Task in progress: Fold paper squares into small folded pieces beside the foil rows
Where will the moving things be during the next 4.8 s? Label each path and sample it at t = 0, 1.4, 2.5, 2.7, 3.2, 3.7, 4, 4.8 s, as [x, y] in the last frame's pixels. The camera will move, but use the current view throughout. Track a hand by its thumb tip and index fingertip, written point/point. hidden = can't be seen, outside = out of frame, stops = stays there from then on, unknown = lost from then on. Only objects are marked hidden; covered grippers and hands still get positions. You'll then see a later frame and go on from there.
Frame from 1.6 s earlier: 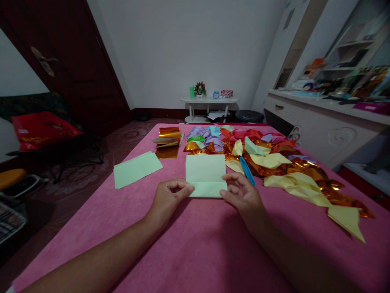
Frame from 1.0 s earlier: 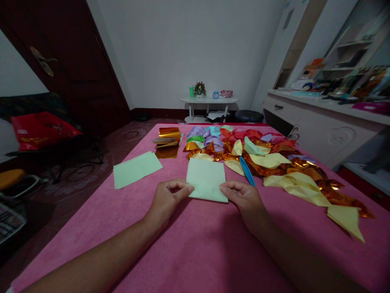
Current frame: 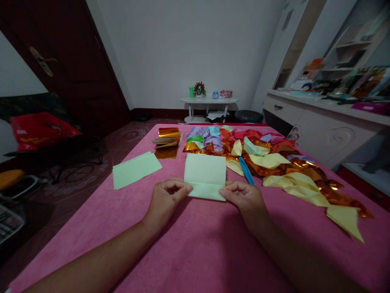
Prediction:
light green paper sheet: [205, 177] [205, 177] [206, 178] [206, 178] [205, 179] [206, 185] [205, 189] [206, 182]
left hand: [192, 188]/[191, 192] [191, 186]/[188, 194] [192, 187]/[187, 193] [192, 188]/[187, 194] [192, 188]/[186, 190] [193, 192]/[185, 193] [189, 192]/[195, 194] [197, 201]/[199, 200]
right hand: [219, 190]/[223, 193] [220, 188]/[224, 192] [220, 189]/[225, 193] [220, 189]/[225, 193] [220, 191]/[227, 194] [220, 190]/[228, 191] [219, 190]/[224, 190] [220, 190]/[216, 187]

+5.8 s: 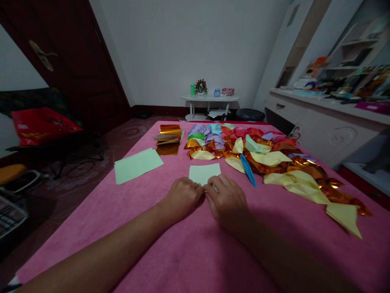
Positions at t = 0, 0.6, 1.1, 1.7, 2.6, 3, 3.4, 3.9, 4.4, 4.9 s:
light green paper sheet: [205, 174] [205, 177] [205, 178] [191, 222] [204, 191] [205, 196] [204, 198] [204, 198] [204, 207] [198, 211]
left hand: [203, 194]/[198, 197] [200, 194]/[200, 194] [197, 194]/[193, 196] [204, 190]/[205, 178] [193, 173]/[187, 175] [193, 175]/[190, 170] [189, 173]/[188, 181] [189, 173]/[188, 174] [202, 194]/[209, 182] [198, 182]/[207, 180]
right hand: [208, 192]/[206, 192] [212, 192]/[216, 197] [221, 191]/[218, 197] [214, 200]/[208, 208] [219, 177]/[222, 172] [219, 178]/[221, 170] [217, 180]/[219, 171] [216, 181]/[218, 172] [213, 184]/[214, 175] [208, 193]/[209, 173]

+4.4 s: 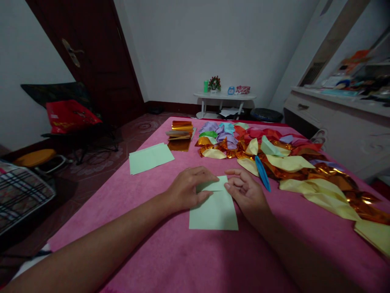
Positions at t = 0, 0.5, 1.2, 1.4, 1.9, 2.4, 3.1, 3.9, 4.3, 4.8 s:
light green paper sheet: [214, 206] [208, 209] [213, 216] [211, 217] [212, 221] [215, 223] [215, 223] [215, 226] [214, 227] [217, 232]
left hand: [212, 193]/[220, 181] [209, 180]/[218, 179] [224, 194]/[224, 189] [221, 189]/[222, 191] [225, 200]/[227, 186] [228, 201]/[228, 183] [223, 192]/[225, 187] [226, 200]/[228, 191] [225, 198]/[227, 192] [227, 203]/[229, 200]
right hand: [224, 184]/[226, 175] [219, 192]/[221, 172] [222, 186]/[223, 186] [222, 188]/[220, 188] [222, 192]/[220, 188] [222, 195]/[222, 185] [220, 189]/[221, 184] [220, 191]/[221, 183] [219, 191]/[220, 183] [219, 194]/[221, 180]

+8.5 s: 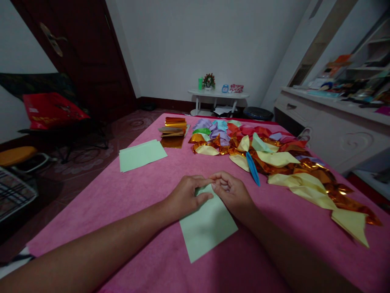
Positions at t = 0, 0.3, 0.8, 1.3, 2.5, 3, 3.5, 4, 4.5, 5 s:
left hand: [214, 196]/[220, 187] [214, 196]/[220, 188] [213, 196]/[219, 189] [213, 197]/[220, 190] [213, 197]/[219, 190] [213, 197]/[218, 190] [213, 193]/[217, 185] [211, 190]/[209, 189] [211, 183]/[210, 189] [210, 186]/[209, 190]
right hand: [211, 185]/[209, 181] [211, 185]/[209, 182] [211, 185]/[210, 181] [211, 185]/[209, 182] [211, 185]/[209, 182] [211, 185]/[209, 182] [211, 184]/[210, 179] [210, 185]/[211, 184] [214, 182]/[217, 186] [214, 183]/[217, 188]

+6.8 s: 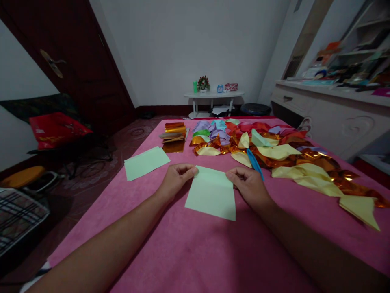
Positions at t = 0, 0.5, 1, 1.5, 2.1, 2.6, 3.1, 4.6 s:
light green paper sheet: [211, 192] [213, 186] [221, 183] [220, 183] [215, 167] [211, 178] [209, 184] [215, 180]
left hand: [199, 170]/[198, 174] [199, 172]/[194, 166] [199, 172]/[196, 162] [201, 178]/[206, 175] [203, 174]/[202, 184] [199, 176]/[199, 178] [204, 182]/[202, 179] [205, 186]/[206, 194]
right hand: [226, 173]/[227, 180] [227, 173]/[228, 165] [234, 169]/[239, 167] [232, 172]/[233, 169] [228, 171]/[227, 180] [221, 186]/[219, 192] [235, 169]/[220, 176] [228, 174]/[219, 169]

